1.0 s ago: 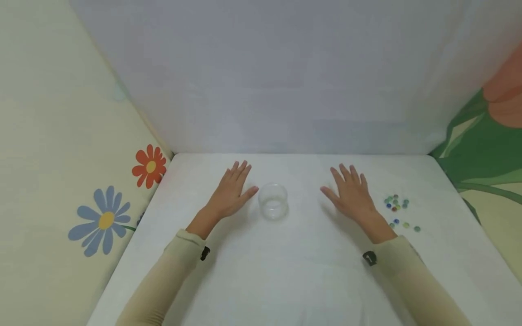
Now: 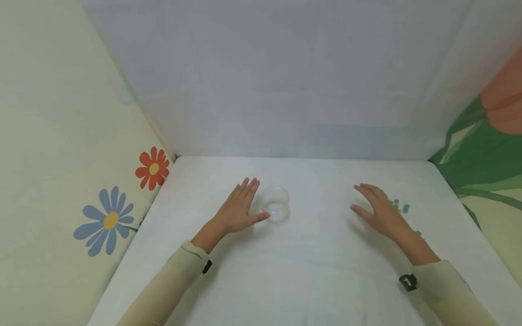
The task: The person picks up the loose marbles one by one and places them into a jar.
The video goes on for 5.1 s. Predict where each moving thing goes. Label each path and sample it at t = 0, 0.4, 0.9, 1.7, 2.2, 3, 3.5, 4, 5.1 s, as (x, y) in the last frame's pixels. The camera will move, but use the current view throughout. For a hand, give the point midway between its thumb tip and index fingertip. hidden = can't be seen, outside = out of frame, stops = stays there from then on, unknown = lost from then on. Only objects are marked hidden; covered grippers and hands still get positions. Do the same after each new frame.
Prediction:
teal green glass marble: (418, 234) (418, 234) (418, 234) (418, 234) (418, 234) (418, 234) (420, 232) (417, 224) (388, 212)
right hand: (345, 195) (359, 204) (377, 212) (396, 221) (402, 228) (404, 229) (407, 230) (404, 223) (376, 210)

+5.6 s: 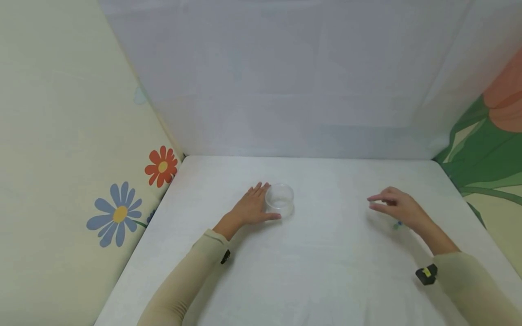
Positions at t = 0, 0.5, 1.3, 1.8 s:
teal green glass marble: (371, 203) (356, 199) (337, 193) (323, 191)
right hand: (361, 202) (346, 198) (326, 193) (312, 192)

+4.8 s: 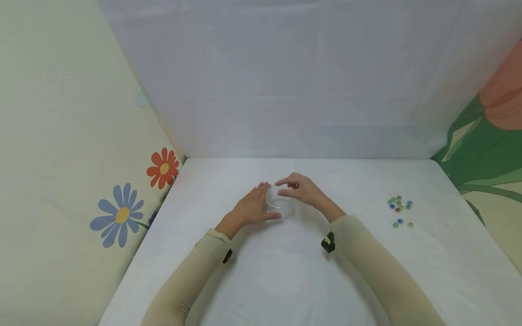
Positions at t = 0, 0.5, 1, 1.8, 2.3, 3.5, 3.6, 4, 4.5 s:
right hand: (268, 189) (270, 187) (280, 185) (302, 188) (319, 190) (377, 205) (382, 207) (396, 213) (400, 218)

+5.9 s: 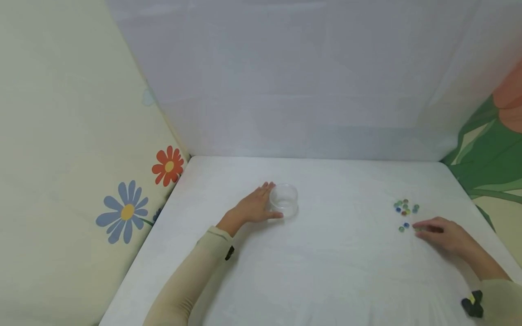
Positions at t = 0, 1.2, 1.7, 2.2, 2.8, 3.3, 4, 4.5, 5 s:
yellow-green glass marble: (417, 229) (405, 213) (395, 210) (384, 208) (368, 203) (352, 199) (322, 195) (309, 193) (297, 192)
right hand: (407, 228) (394, 213) (383, 210) (374, 207) (357, 202) (341, 199) (312, 196) (299, 193) (285, 192)

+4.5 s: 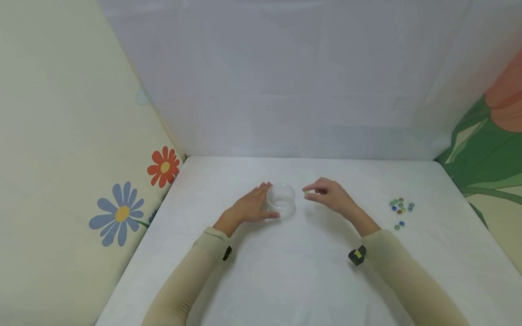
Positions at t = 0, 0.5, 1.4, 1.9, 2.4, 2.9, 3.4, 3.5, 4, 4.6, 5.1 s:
yellow-green glass marble: (306, 193) (293, 192) (283, 193) (284, 216) stops
right hand: (295, 193) (282, 192) (272, 193) (273, 192) (284, 191) (306, 196) (331, 199) (334, 200) (349, 203) (369, 208) (386, 213)

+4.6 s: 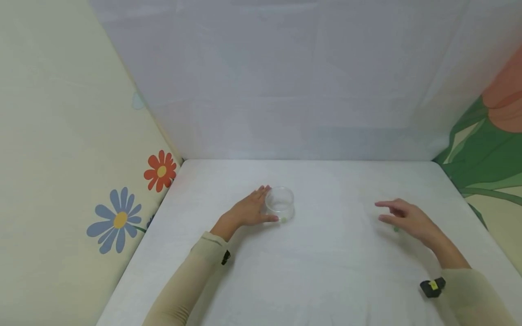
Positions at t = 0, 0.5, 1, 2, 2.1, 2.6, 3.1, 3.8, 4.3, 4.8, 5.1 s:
blue glass marble: (401, 225) (401, 225) (401, 225) (401, 225) (401, 225) (400, 225) (398, 220) (387, 214) (379, 206) (370, 203) (360, 203)
right hand: (368, 210) (385, 215) (389, 220) (389, 225) (389, 225) (390, 225) (389, 222) (377, 215) (370, 206) (359, 203) (350, 203)

